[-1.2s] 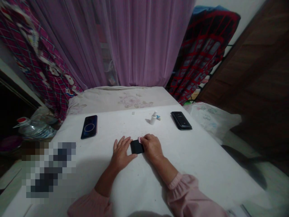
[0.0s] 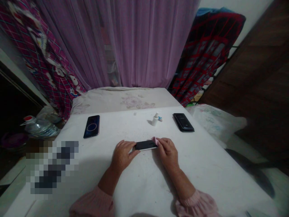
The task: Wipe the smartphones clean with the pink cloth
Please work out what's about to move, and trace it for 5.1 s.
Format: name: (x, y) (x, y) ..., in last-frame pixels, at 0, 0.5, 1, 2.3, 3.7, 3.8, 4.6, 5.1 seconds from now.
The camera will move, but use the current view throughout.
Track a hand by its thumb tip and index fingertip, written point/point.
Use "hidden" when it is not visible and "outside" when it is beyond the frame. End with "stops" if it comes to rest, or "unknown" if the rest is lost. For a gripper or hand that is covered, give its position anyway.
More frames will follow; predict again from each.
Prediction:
pink cloth: (156, 140) (141, 143) (153, 140) (159, 141) (158, 134) (157, 134) (164, 134) (164, 134)
left hand: (138, 150)/(138, 144) (136, 146)/(135, 146) (137, 146)/(135, 149) (135, 147)/(136, 144) (139, 148)/(141, 145) (137, 148)/(140, 145) (137, 149)/(139, 147) (135, 146)/(134, 139)
right hand: (159, 142)/(155, 138) (144, 144)/(140, 140) (156, 142)/(153, 137) (158, 140)/(155, 139) (160, 141)/(157, 134) (158, 142)/(154, 135) (156, 139)/(152, 133) (152, 144)/(156, 131)

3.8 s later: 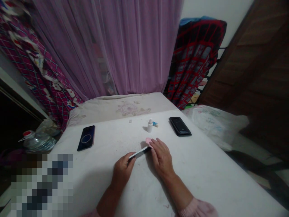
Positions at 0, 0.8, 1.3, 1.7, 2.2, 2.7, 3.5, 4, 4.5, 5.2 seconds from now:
white smartphone: (140, 153) (140, 153) (138, 153) (138, 156) (188, 129) (183, 125) stops
pink cloth: (149, 142) (156, 142) (156, 142) (156, 142) (156, 142) (156, 142) (155, 143) (153, 143) (155, 143) (162, 141)
dark blue smartphone with ring on back: (86, 137) (86, 137) (86, 137) (86, 137) (86, 137) (86, 137) (86, 137) (88, 137) (84, 137) (142, 156)
left hand: (133, 158)/(135, 154) (132, 159)/(135, 157) (130, 157)/(129, 149) (124, 152)/(128, 147) (132, 155)/(133, 151) (132, 156)/(133, 152) (112, 148)/(112, 144) (95, 141)/(84, 138) (78, 143)/(81, 141) (132, 151)/(131, 150)
right hand: (153, 150)/(149, 143) (151, 147)/(146, 140) (147, 153)/(149, 139) (137, 166)/(138, 148) (186, 129)/(185, 130) (184, 123)/(187, 122) (163, 145)/(162, 140) (157, 147)/(155, 143) (161, 146)/(157, 141) (166, 142)/(164, 138)

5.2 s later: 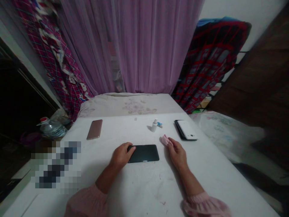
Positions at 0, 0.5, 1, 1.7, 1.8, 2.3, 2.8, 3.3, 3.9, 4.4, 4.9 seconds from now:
pink cloth: (166, 141) (152, 143) (144, 143) (144, 138) (144, 135) (145, 142) (144, 136) (129, 141) (137, 139) (143, 140) (134, 147)
left hand: (135, 147)/(134, 146) (135, 161)/(133, 146) (139, 161)/(136, 146) (139, 161)/(136, 146) (139, 161)/(136, 145) (139, 160)/(136, 146) (134, 160)/(130, 146) (132, 159)/(131, 146) (134, 159)/(132, 146) stops
right hand: (169, 143)/(167, 139) (157, 155)/(154, 148) (157, 162)/(153, 153) (155, 152)/(151, 145) (154, 147)/(150, 141) (157, 162)/(153, 152) (155, 149)/(151, 142) (135, 152)/(132, 145) (147, 149)/(145, 141) (155, 152)/(152, 145) (142, 162)/(139, 153)

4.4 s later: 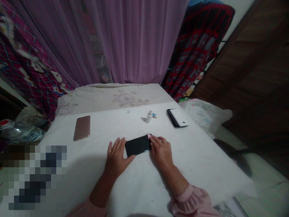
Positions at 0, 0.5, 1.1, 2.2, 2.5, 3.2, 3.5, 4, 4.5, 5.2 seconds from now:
pink cloth: (149, 136) (138, 146) (135, 150) (143, 146) (148, 142) (151, 141) (151, 143) (149, 137) (151, 136) (149, 133)
left hand: (132, 153)/(127, 140) (132, 153)/(127, 141) (131, 153)/(127, 141) (135, 152)/(130, 141) (135, 152)/(130, 140) (125, 139)/(126, 136) (140, 150)/(133, 138) (136, 155)/(133, 140) (136, 154)/(133, 140) (130, 151)/(129, 137)
right hand: (152, 143)/(148, 136) (140, 155)/(137, 146) (138, 159)/(133, 151) (141, 152)/(137, 149) (147, 148)/(143, 145) (153, 145)/(149, 144) (154, 148)/(149, 146) (150, 141)/(145, 139) (152, 141)/(148, 138) (149, 134)/(146, 133)

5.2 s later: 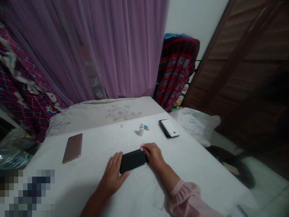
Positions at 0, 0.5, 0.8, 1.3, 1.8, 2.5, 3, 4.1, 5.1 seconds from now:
pink cloth: (143, 147) (125, 156) (147, 149) (144, 149) (135, 157) (136, 151) (148, 154) (144, 146) (134, 164)
left hand: (124, 169)/(123, 153) (125, 169)/(124, 155) (126, 170)/(124, 155) (128, 172)/(125, 158) (128, 172)/(124, 157) (128, 173)/(125, 158) (128, 172)/(125, 158) (127, 172)/(123, 155) (128, 171)/(123, 153)
right hand: (143, 148)/(140, 148) (126, 156)/(123, 156) (148, 151)/(144, 150) (145, 151)/(140, 150) (137, 159)/(132, 155) (138, 154)/(133, 153) (151, 157)/(146, 155) (145, 148)/(142, 149) (133, 172)/(129, 172)

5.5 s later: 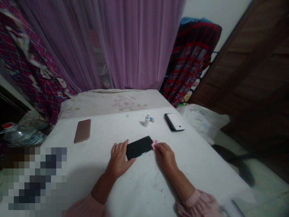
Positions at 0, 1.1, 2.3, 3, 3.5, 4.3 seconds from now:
pink cloth: (154, 145) (148, 137) (154, 147) (150, 141) (144, 140) (150, 139)
right hand: (157, 147)/(153, 147) (149, 138)/(146, 139) (155, 148)/(152, 149) (152, 141)/(150, 139) (146, 139)/(142, 139) (152, 141)/(148, 139)

